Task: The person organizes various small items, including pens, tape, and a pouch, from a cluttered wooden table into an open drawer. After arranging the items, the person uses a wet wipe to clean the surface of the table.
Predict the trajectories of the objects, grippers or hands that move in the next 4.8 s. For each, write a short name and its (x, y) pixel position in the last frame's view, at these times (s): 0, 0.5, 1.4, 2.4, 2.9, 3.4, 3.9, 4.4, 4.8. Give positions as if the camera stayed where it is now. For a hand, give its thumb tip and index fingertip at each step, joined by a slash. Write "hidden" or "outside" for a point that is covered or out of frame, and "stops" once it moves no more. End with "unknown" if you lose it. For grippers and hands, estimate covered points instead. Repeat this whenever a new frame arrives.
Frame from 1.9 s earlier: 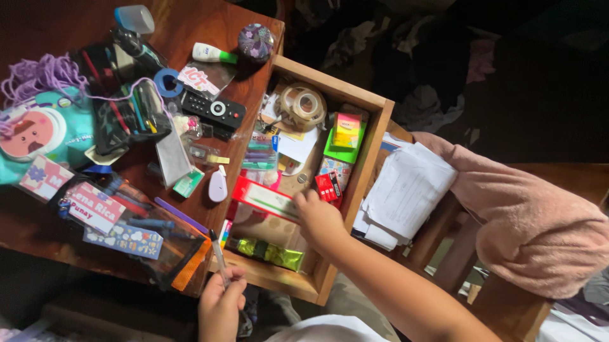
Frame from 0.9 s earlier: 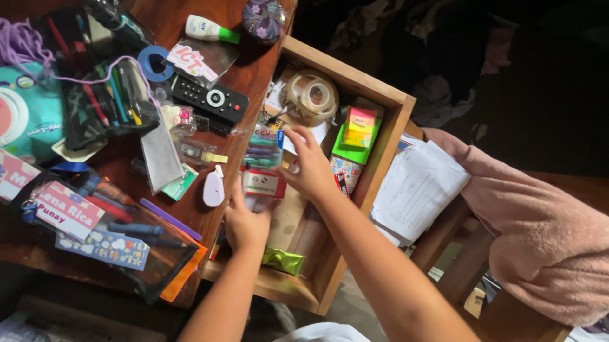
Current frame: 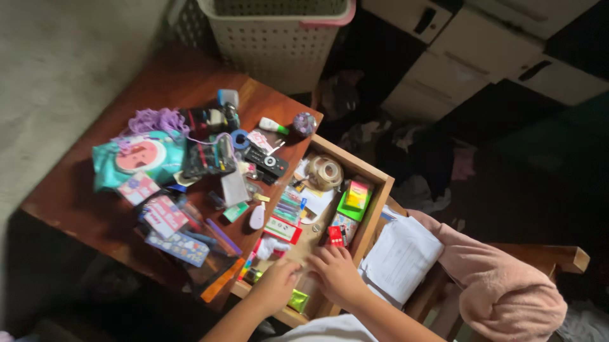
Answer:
clear pen with black cap: hidden (338, 244) hidden hidden (371, 232) (358, 225) (364, 190) (333, 214) (382, 207)
black remote control: (266, 161) (273, 157) (333, 205) hidden hidden hidden hidden hidden hidden
black mesh pouch of pens: (209, 141) (209, 141) (209, 141) (209, 141) (206, 139) (145, 147) (254, 216) (304, 230) (283, 207)
left hand: (298, 273)/(301, 266) (274, 159)/(274, 156) (317, 227)/(312, 194) (287, 239)/(285, 233) (191, 156)/(196, 167) (117, 120)/(105, 121) (230, 186)/(231, 173) (291, 204)/(290, 196) (232, 184)/(232, 175)
right hand: (312, 276)/(308, 258) (350, 261)/(347, 262) (344, 208)/(353, 209) (339, 213)/(332, 218) (371, 249)/(363, 263) (357, 240)/(351, 256) (341, 211)/(328, 201) (332, 223)/(333, 212) (380, 218)/(380, 210)

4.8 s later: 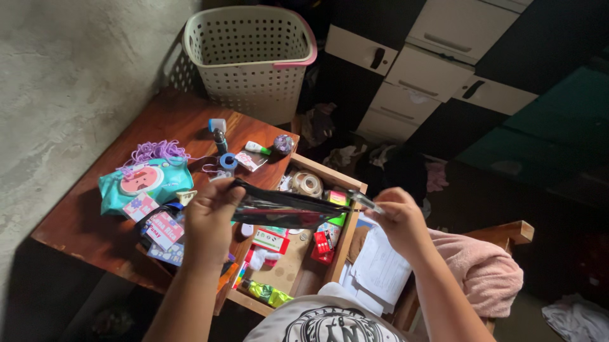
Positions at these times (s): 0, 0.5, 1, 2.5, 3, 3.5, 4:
clear pen with black cap: (368, 203) (314, 230) (310, 245) (293, 227) hidden hidden hidden
black mesh pouch of pens: (284, 208) (292, 231) (296, 248) (285, 229) (310, 229) (315, 251) (299, 239)
left hand: (240, 192)/(239, 184) (254, 201)/(254, 195) (275, 234)/(295, 227) (272, 225)/(289, 221) (312, 278)/(299, 213) (309, 240)/(313, 248) (284, 230)/(284, 221)
right hand: (368, 213)/(367, 206) (330, 242)/(331, 230) (316, 258)/(327, 256) (328, 275)/(314, 254) (322, 257)/(317, 249) (308, 207)/(312, 211) (322, 202)/(329, 210)

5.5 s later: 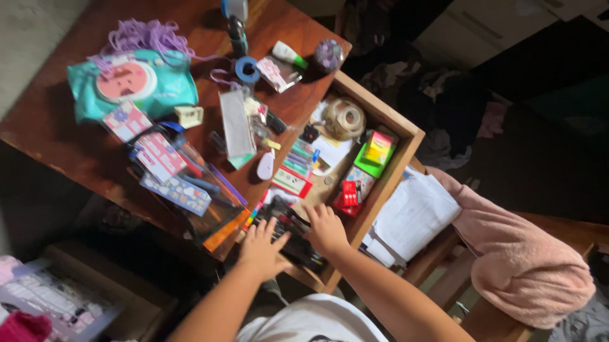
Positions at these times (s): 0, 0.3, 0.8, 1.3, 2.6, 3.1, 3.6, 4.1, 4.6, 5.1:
black mesh pouch of pens: (290, 233) (264, 249) outside stops
black mesh pouch of markers: (190, 190) (190, 190) (160, 196) (175, 234) (234, 288) (287, 246) (265, 253) (298, 246) (330, 262) (345, 285)
left hand: (289, 265)/(287, 232) (288, 266)/(289, 235) (192, 225)/(164, 227) (196, 233)/(192, 228) (115, 248)/(146, 236) (179, 207)/(190, 186) (178, 229)/(190, 216) (239, 247)/(247, 237) (314, 286)/(319, 274) (346, 301)/(341, 288)
right hand: (307, 239)/(306, 212) (302, 254)/(297, 229) (288, 249)/(286, 240) (277, 246)/(272, 235) (357, 221)/(370, 189) (411, 239)/(431, 213) (361, 240)/(362, 213) (370, 230)/(369, 208) (378, 257)/(373, 249) (353, 266)/(365, 262)

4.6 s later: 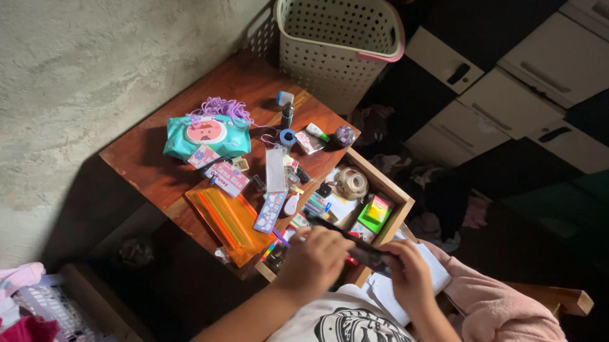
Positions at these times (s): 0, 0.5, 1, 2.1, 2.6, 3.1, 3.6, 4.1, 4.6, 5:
black mesh pouch of markers: (354, 246) (355, 271) (342, 263) (305, 294) (308, 284) (298, 283) (298, 277) (310, 288) stops
orange translucent pouch: (228, 222) (228, 222) (228, 222) (228, 222) (228, 222) (231, 237) (204, 229) (324, 254) (313, 268) (308, 265)
left hand: (344, 256)/(348, 245) (364, 276)/(360, 266) (324, 240)/(323, 238) (287, 272)/(288, 261) (302, 297)/(294, 285) (256, 278)/(250, 252) (171, 237)/(164, 247) (292, 232)/(289, 210) (293, 283)/(298, 258) (290, 273)/(292, 258)
right hand: (387, 259)/(383, 248) (367, 271)/(376, 265) (390, 271)/(397, 273) (343, 291)/(340, 282) (327, 311)/(327, 300) (303, 264)/(304, 252) (294, 254)/(289, 247) (350, 267)/(350, 261) (328, 284)/(337, 258) (322, 302)/(329, 269)

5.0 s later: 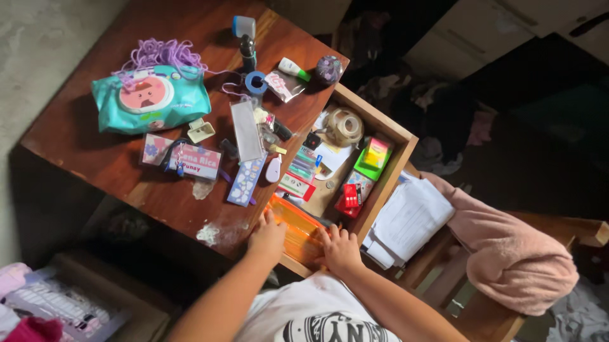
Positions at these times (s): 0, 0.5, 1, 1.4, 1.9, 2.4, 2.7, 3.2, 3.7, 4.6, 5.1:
pink name tags with lanyard: (181, 158) (180, 166) (174, 189) (178, 176) (334, 175) (337, 119) (335, 120) (338, 112) stops
pink patterned bookmark with white back: (246, 130) (246, 130) (246, 130) (246, 130) (246, 130) (246, 130) (253, 133) (234, 142) (333, 191) (306, 188) (312, 185)
blue patterned bookmark: (246, 180) (246, 180) (246, 180) (246, 180) (246, 180) (246, 180) (246, 180) (246, 180) (246, 180) (259, 172) (297, 224)
left hand: (279, 244)/(279, 227) (183, 165)/(179, 147) (175, 208)/(179, 168) (184, 181)/(166, 176) (319, 185)/(314, 188) (274, 246)/(271, 240) (268, 177)/(266, 154) (213, 139)/(207, 124) (306, 187)/(303, 167) (263, 190)/(246, 178) (286, 222)/(283, 216)
right hand: (318, 266)/(321, 230) (355, 245)/(369, 225) (352, 235)/(358, 218) (342, 226)/(341, 214) (347, 200)/(351, 189) (332, 125)/(347, 121) (330, 115)/(349, 105) (346, 115)/(358, 108) (348, 200)/(345, 191) (313, 194)/(321, 182) (308, 231)/(310, 214)

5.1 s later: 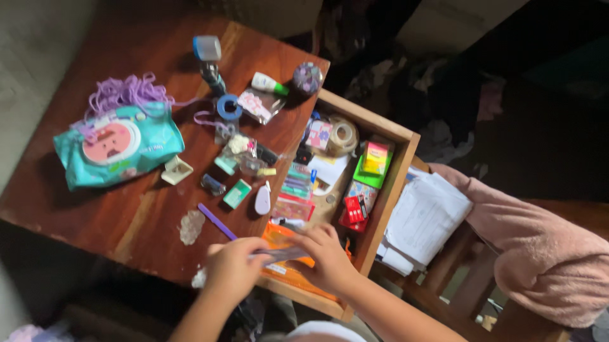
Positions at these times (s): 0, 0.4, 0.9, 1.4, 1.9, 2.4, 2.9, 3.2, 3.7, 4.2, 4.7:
blue patterned bookmark: (281, 254) (291, 200) (283, 208) stops
small clear case with mint-green insert: (228, 161) (221, 149) (186, 188) (163, 211) (182, 241) (225, 310) (278, 329) (285, 222) (276, 256) (315, 239) (337, 218)
small cream box: (176, 171) (176, 171) (176, 171) (176, 171) (156, 169) (287, 232) (320, 232) (343, 189) (310, 220) (319, 219) hidden
small clear plastic lid: (251, 166) (251, 166) (251, 166) (270, 169) (276, 190) (293, 223) (323, 233) (345, 187) (310, 219) (319, 218) hidden
left hand: (267, 255)/(264, 248) (236, 165)/(213, 143) (209, 205)/(181, 191) (182, 212)/(167, 190) (173, 161)/(154, 170) (289, 262)/(262, 222) (322, 259)/(304, 225) (285, 203)/(280, 179) (273, 258)/(264, 241) (313, 244)/(306, 221) (321, 238)/(320, 208)
right hand: (293, 262)/(292, 244) (301, 203)/(305, 192) (279, 195)/(286, 175) (281, 174)/(281, 159) (294, 191)/(284, 188) (312, 227)/(303, 206) (327, 245)/(325, 216) (343, 202)/(350, 180) (325, 219)/(317, 211) (324, 236)/(324, 222) (337, 223)/(348, 217)

